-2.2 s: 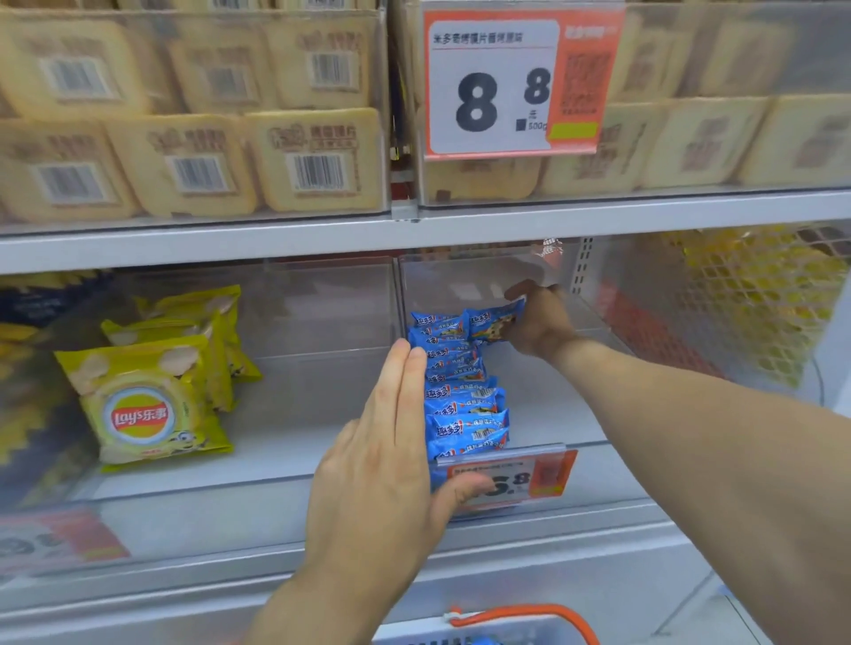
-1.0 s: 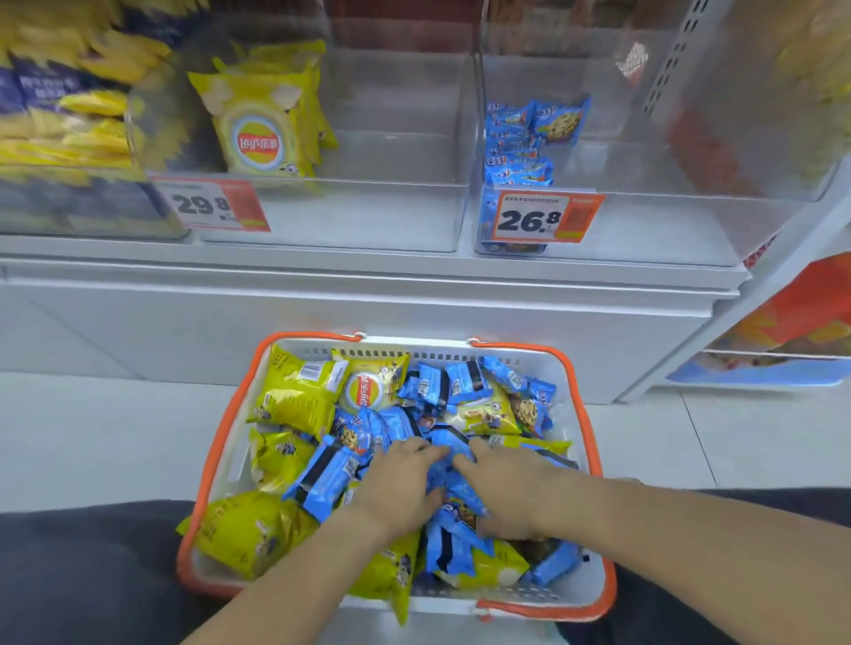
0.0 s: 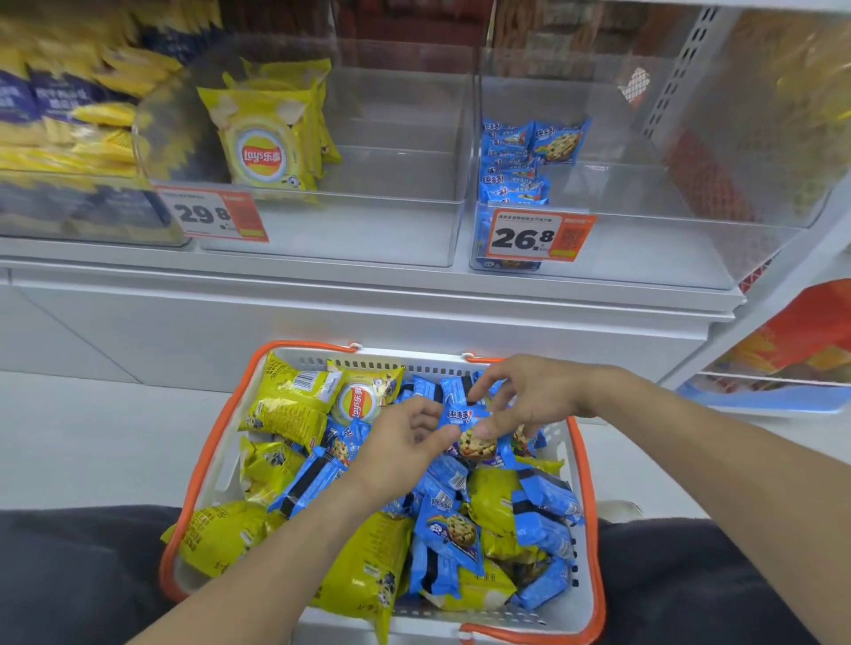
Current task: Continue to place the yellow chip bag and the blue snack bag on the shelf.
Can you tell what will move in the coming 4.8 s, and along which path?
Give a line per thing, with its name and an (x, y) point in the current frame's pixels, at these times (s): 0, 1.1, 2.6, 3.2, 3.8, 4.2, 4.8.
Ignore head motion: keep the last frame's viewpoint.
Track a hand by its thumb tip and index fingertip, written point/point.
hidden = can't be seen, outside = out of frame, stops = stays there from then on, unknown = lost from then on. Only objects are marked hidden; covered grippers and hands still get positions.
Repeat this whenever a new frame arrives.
blue cookie snack bag: (469, 428) (545, 194) (552, 157) stops
blue cookie snack bag: (548, 495) (548, 495) (548, 495) (548, 495) (529, 489) (499, 405) (473, 297)
left hand: (458, 430)/(445, 414) (521, 208)/(508, 157) (528, 237)/(474, 130) (464, 348)/(469, 330) (457, 529)/(455, 497) (495, 433)/(476, 410) (490, 322)/(489, 315)
right hand: (475, 434)/(471, 402) (560, 210)/(588, 174) (559, 172)/(569, 115) (503, 281)/(496, 283) (542, 501)/(516, 471) (502, 400)/(482, 378) (493, 347)/(493, 310)

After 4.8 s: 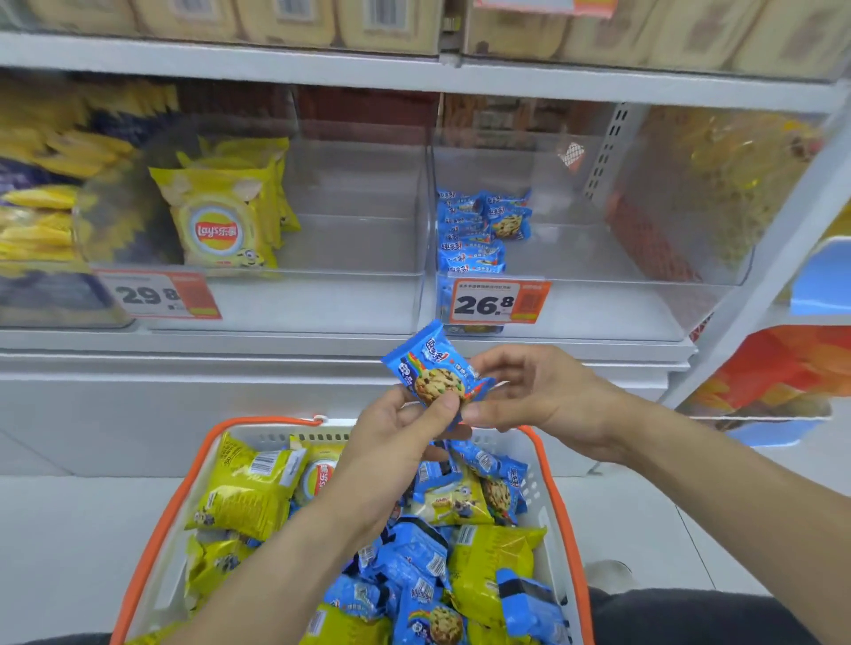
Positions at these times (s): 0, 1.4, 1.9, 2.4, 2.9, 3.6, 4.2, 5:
blue cookie snack bag: (437, 374) (518, 221) (509, 214) (513, 224) stops
blue cookie snack bag: (531, 609) (531, 609) (531, 609) (531, 609) (531, 609) (511, 588) (470, 453) (460, 382)
left hand: (458, 397)/(456, 386) (506, 268)/(450, 178) (506, 271)/(461, 195) (506, 274)/(472, 216) (441, 345)/(437, 297) (457, 611)/(439, 539) (453, 480)/(441, 454) (445, 383)/(427, 353)
right hand: (463, 424)/(460, 381) (538, 221)/(538, 210) (514, 221)/(527, 197) (526, 238)/(527, 205) (476, 309)/(468, 303) (509, 619)/(489, 548) (445, 416)/(463, 453) (491, 385)/(475, 342)

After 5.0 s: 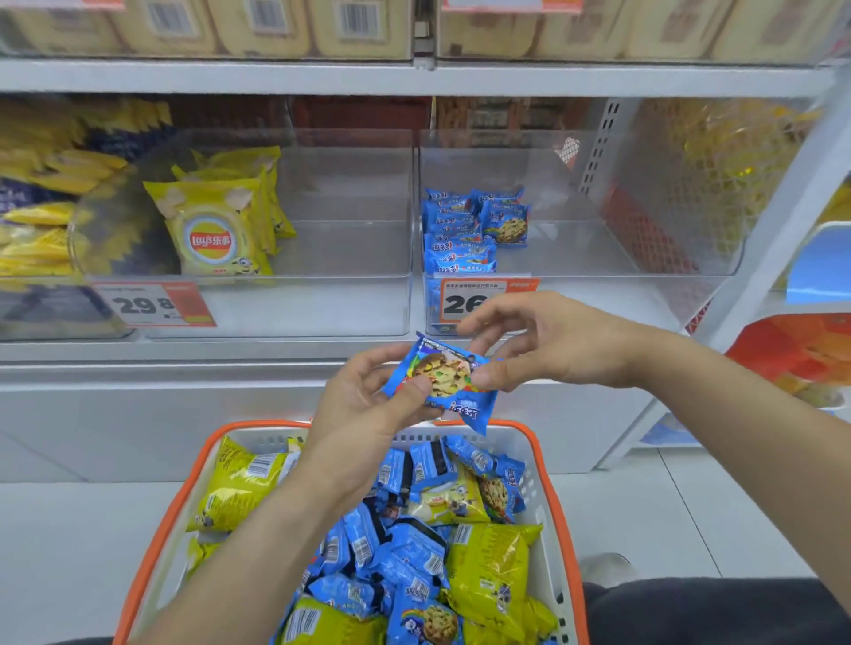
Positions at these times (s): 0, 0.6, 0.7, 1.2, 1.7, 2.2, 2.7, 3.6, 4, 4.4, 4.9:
blue cookie snack bag: (444, 380) (530, 201) (541, 205) (506, 224) (507, 231) stops
blue cookie snack bag: hidden hidden hidden hidden hidden hidden (422, 548) (416, 505) (414, 455) (483, 267) (539, 219)
left hand: (431, 381)/(414, 352) (473, 258)/(418, 193) (488, 301)/(417, 203) (462, 324)/(401, 211) (463, 324)/(401, 214) (459, 306)/(406, 208) (405, 597)/(399, 546) (384, 515)/(367, 488) (395, 453)/(394, 439) (406, 289)/(394, 265) (476, 289)/(415, 205)
right hand: (474, 382)/(460, 340) (543, 221)/(555, 205) (545, 218)/(570, 206) (516, 226)/(530, 215) (507, 236)/(512, 219) (510, 208)/(501, 193) (457, 553)/(440, 528) (433, 488)/(420, 479) (419, 435)/(393, 418) (485, 286)/(491, 242) (544, 235)/(556, 208)

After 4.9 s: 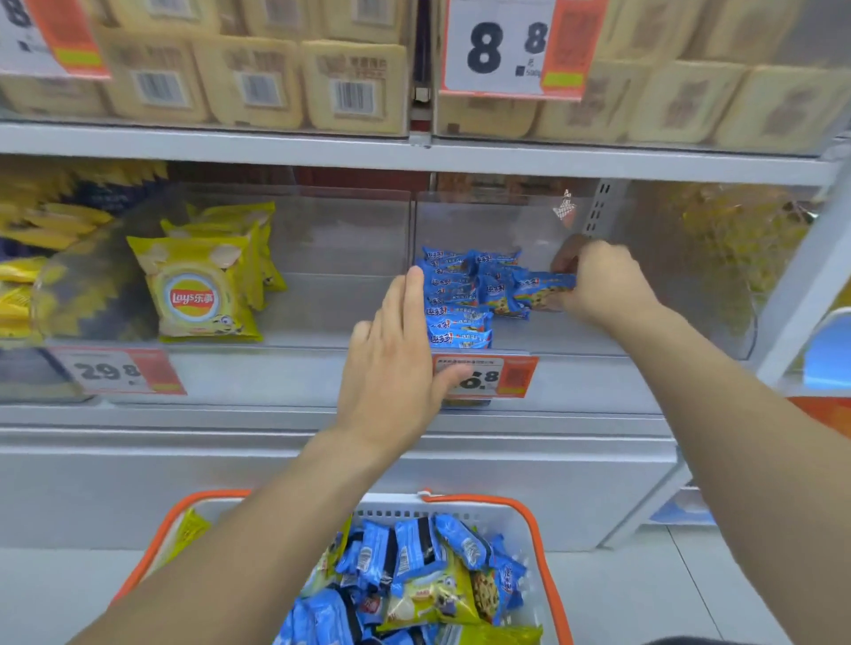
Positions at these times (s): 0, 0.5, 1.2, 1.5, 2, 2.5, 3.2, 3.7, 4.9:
blue cookie snack bag: (539, 287) (504, 308) (512, 317) stops
blue cookie snack bag: (460, 540) (460, 540) (460, 540) (460, 540) (453, 536) (446, 540) (395, 507) (550, 285) (506, 297)
left hand: (471, 365)/(409, 273) (467, 368)/(406, 279) (448, 371)/(411, 280) (403, 486)/(410, 455) outside/(394, 634) outside/(394, 617) (378, 503)/(369, 486) (429, 349)/(410, 292) (457, 353)/(403, 290)
right hand: (543, 303)/(556, 275) (514, 306)/(515, 288) (555, 272)/(534, 274) (453, 369)/(466, 374) (456, 567)/(458, 515) (470, 540)/(447, 519) (388, 514)/(390, 466) (544, 298)/(562, 267) (507, 317)/(513, 288)

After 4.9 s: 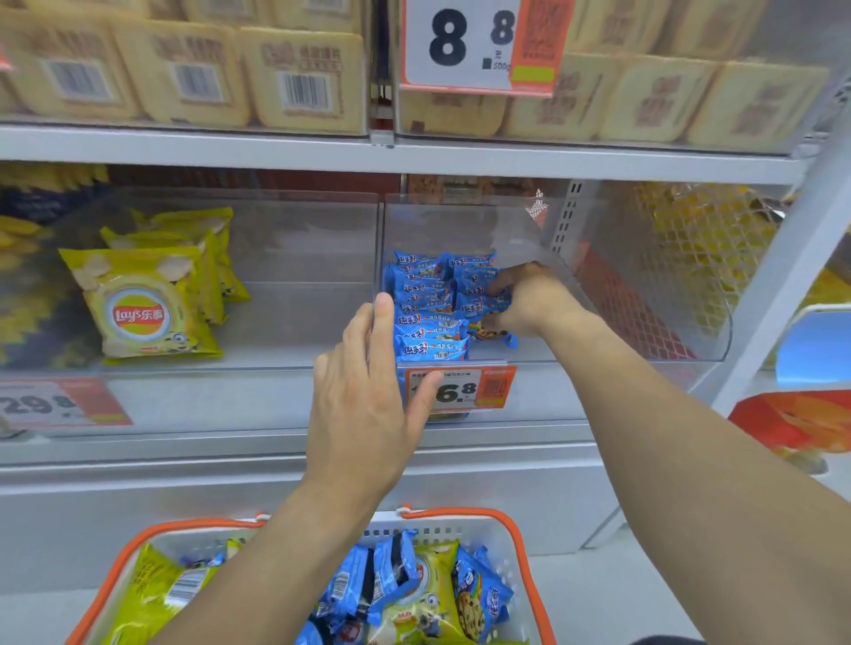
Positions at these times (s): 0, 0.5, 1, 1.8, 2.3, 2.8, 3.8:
blue cookie snack bag: (481, 302) (483, 301) (491, 286) (484, 303) (484, 303) (484, 303) hidden
blue cookie snack bag: (395, 568) (395, 568) (395, 568) (391, 572) (386, 575) (329, 496) (480, 297)
left hand: (432, 365)/(372, 300) (433, 366)/(374, 300) (434, 368)/(379, 299) outside outside (304, 548)/(280, 529) (385, 413)/(349, 341)
right hand: (483, 323)/(489, 293) (477, 326)/(497, 279) (491, 301)/(503, 281) (413, 596)/(392, 547) (417, 575)/(382, 560) (346, 492)/(346, 474) (473, 306)/(487, 281)

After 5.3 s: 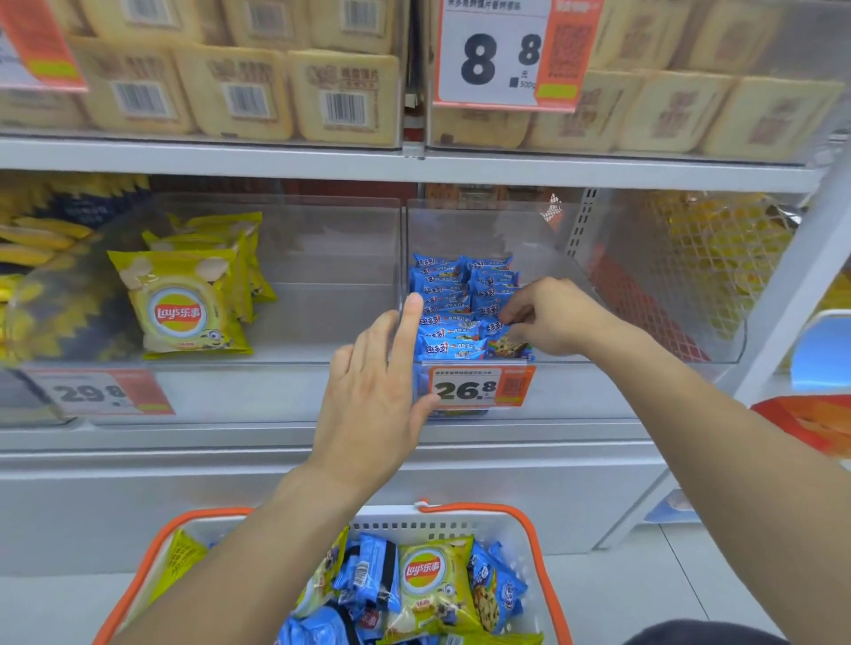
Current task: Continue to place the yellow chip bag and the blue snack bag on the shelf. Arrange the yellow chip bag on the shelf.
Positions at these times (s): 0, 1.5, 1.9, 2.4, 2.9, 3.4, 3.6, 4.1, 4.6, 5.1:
yellow Lay's chip bag: (499, 640) outside (441, 579) (345, 553) (208, 273) (183, 319) (183, 321) (160, 318) (153, 323) (153, 323)
left hand: (436, 399)/(404, 299) outside/(467, 616) (440, 571)/(426, 566) (327, 506)/(319, 498) (55, 352)/(58, 330) (117, 396)/(92, 368) (130, 390)/(101, 361) (148, 382)/(106, 352) (132, 368)/(117, 357) (335, 628)/(338, 603)
right hand: (514, 330)/(504, 320) (488, 625)/(492, 610) (463, 570)/(443, 544) (355, 615)/(339, 497) (185, 319)/(204, 252) (156, 348)/(206, 314) (134, 349)/(209, 302) (100, 344)/(207, 282) (204, 274)/(207, 273) (391, 633)/(388, 575)

